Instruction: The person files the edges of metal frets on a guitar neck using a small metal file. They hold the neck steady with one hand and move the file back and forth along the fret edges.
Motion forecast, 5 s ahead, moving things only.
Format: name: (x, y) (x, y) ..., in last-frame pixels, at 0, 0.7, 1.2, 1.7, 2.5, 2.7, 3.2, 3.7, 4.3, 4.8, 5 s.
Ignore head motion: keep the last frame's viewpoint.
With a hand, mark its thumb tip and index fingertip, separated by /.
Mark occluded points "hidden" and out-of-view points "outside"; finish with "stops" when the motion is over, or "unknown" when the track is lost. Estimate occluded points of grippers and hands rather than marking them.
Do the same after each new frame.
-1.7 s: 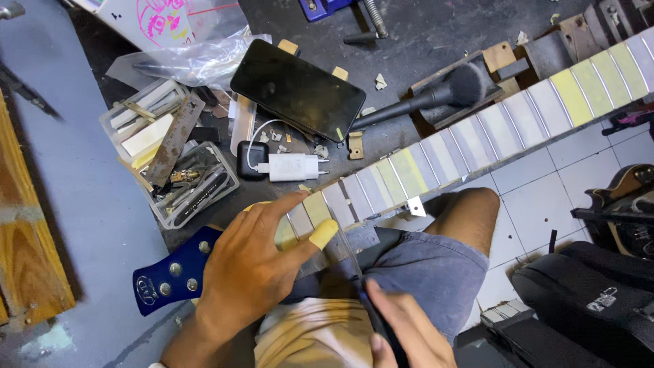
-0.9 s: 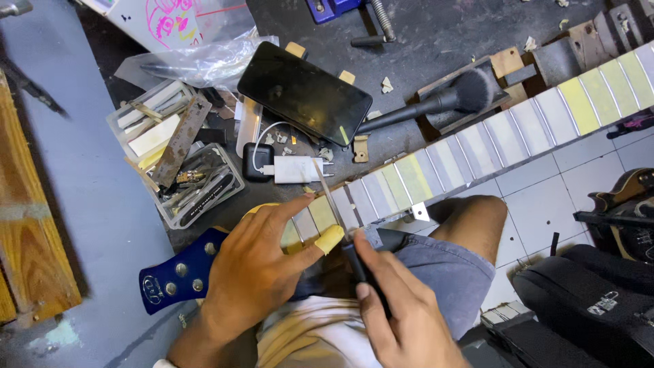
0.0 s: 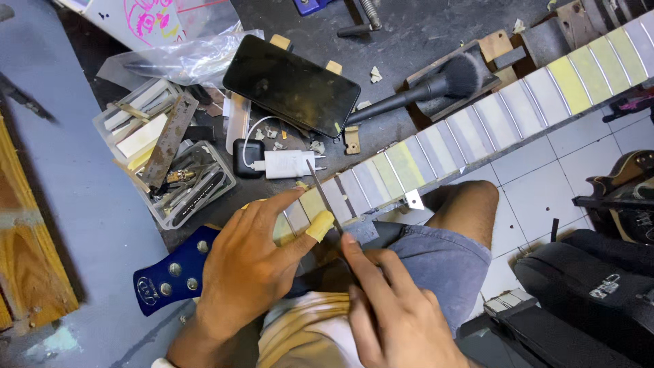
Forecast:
metal file with black and blue handle: (340, 233) (369, 285) (370, 291) (362, 277) (350, 249) (371, 285) (374, 296) (363, 281) (353, 255) (367, 291) (345, 238)
left hand: (297, 234)/(314, 228) (304, 233)/(322, 227) (309, 237)/(321, 230) (306, 240)/(327, 231) (308, 240)/(314, 240) (311, 241)/(312, 216) (313, 247)/(303, 198) (311, 245)/(316, 223) (299, 233)/(320, 240) (305, 230)/(322, 229) (306, 233)/(311, 239)
right hand: (352, 300)/(347, 242) (384, 323)/(375, 284) (384, 334)/(377, 289) (388, 326)/(370, 280) (365, 304)/(361, 256) (389, 315)/(381, 280) (398, 329)/(387, 295) (390, 307)/(379, 274) (376, 303)/(370, 250) (380, 337)/(378, 290) (371, 294)/(366, 245)

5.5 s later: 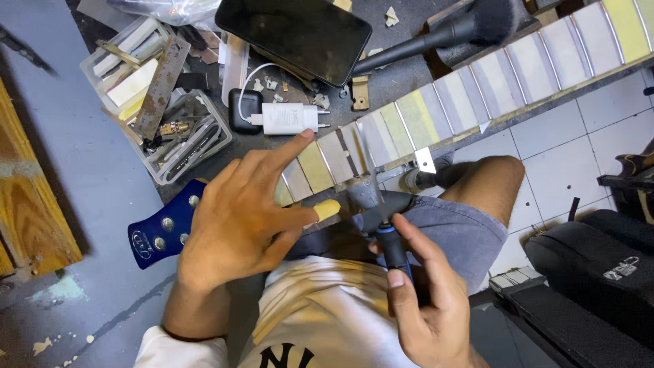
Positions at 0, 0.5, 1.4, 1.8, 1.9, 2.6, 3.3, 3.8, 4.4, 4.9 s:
metal file with black and blue handle: (382, 213) (367, 259) (366, 254) (332, 177) (351, 212) (354, 216) (361, 245) (334, 189) (346, 224) (336, 196)
left hand: (293, 219)/(308, 222) (307, 221)/(299, 220) (289, 206)/(309, 211) (288, 203)/(321, 188) (284, 191)/(315, 190) (275, 209)/(321, 182) (274, 194)/(314, 190) (280, 196)/(313, 188) (287, 201)/(308, 195) (285, 194)/(313, 183)
right hand: (402, 269)/(406, 218) (382, 312)/(377, 261) (370, 307)/(366, 267) (342, 254)/(341, 190) (349, 279)/(351, 220) (355, 286)/(356, 225) (366, 290)/(367, 249) (345, 256)/(353, 198) (355, 283)/(356, 231) (348, 263)/(350, 200)

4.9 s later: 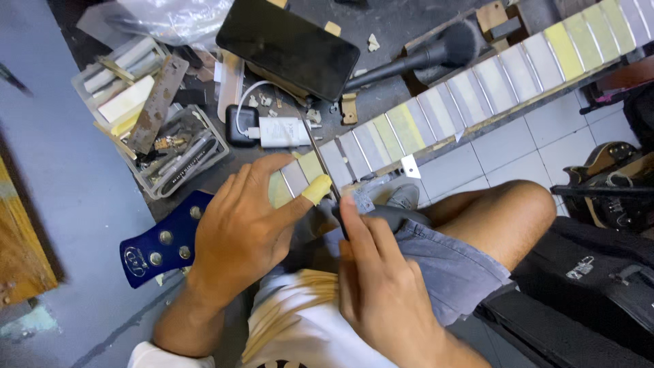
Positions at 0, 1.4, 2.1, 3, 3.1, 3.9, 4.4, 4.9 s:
metal file with black and blue handle: (336, 194) (334, 191) (341, 201) (339, 200) (361, 240) (341, 201) (341, 221) (337, 192)
left hand: (288, 194)/(316, 182) (293, 195)/(310, 192) (285, 199)/(318, 185) (283, 195)/(316, 188) (289, 197)/(310, 195) (279, 197)/(325, 183) (286, 193)/(317, 191) (284, 204)/(325, 185)
right hand: (349, 257)/(350, 197) (352, 274)/(346, 211) (348, 270)/(354, 212) (349, 266)/(353, 207) (367, 291)/(362, 238) (351, 277)/(354, 220) (348, 276)/(349, 229) (348, 258)/(349, 205)

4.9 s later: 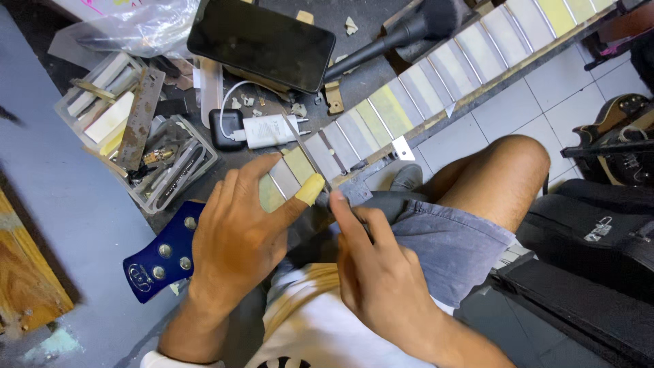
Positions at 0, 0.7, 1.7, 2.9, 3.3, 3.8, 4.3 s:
metal file with black and blue handle: (328, 188) (331, 191) (347, 221) (363, 243) (331, 184) (387, 221) (368, 244)
left hand: (276, 206)/(313, 183) (292, 198)/(310, 190) (275, 203)/(315, 189) (277, 197)/(303, 190) (279, 201)/(301, 188) (310, 195)/(285, 152) (277, 204)/(312, 189)
right hand: (348, 253)/(342, 199) (354, 254)/(349, 200) (364, 280)/(353, 229) (372, 292)/(360, 246) (348, 257)/(340, 190) (407, 270)/(406, 223) (382, 291)/(374, 251)

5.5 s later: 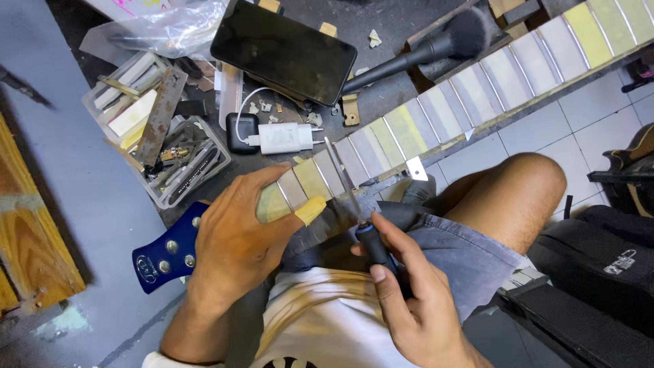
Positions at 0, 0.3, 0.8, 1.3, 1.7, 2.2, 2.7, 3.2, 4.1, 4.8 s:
metal file with black and blue handle: (361, 219) (370, 270) (380, 291) (362, 248) (361, 244) (337, 197) (333, 192) (333, 197) (365, 259) (350, 223)
left hand: (296, 214)/(299, 211) (291, 216)/(313, 206) (301, 208)/(310, 204) (286, 218)/(323, 205) (280, 227)/(321, 210) (283, 214)/(309, 214) (277, 220)/(318, 200) (290, 210)/(315, 197) (290, 220)/(308, 213) (296, 206)/(306, 211)
right hand: (378, 268)/(376, 218) (391, 308)/(386, 265) (393, 332)/(379, 296) (383, 287)/(376, 243) (395, 288)/(368, 248) (351, 267)/(345, 212) (351, 260)/(343, 204) (350, 271)/(343, 205) (388, 307)/(378, 255) (365, 280)/(368, 229)

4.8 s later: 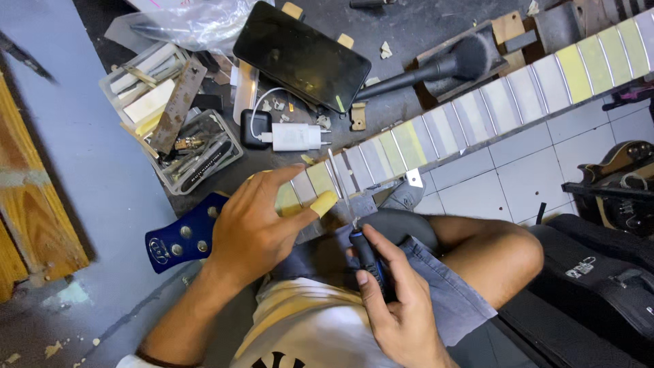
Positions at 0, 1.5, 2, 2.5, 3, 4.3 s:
metal file with black and blue handle: (354, 223) (386, 251) (357, 250) (340, 202) (357, 253) (358, 246)
left hand: (307, 205)/(316, 209) (301, 204)/(326, 200) (307, 204)/(326, 206) (296, 213)/(327, 203) (299, 213)/(327, 210) (299, 207)/(327, 204)
right hand: (363, 273)/(368, 229) (388, 294)/(396, 252) (364, 296)/(363, 262) (346, 265)/(347, 215) (363, 294)/(363, 260) (365, 289)/(367, 256)

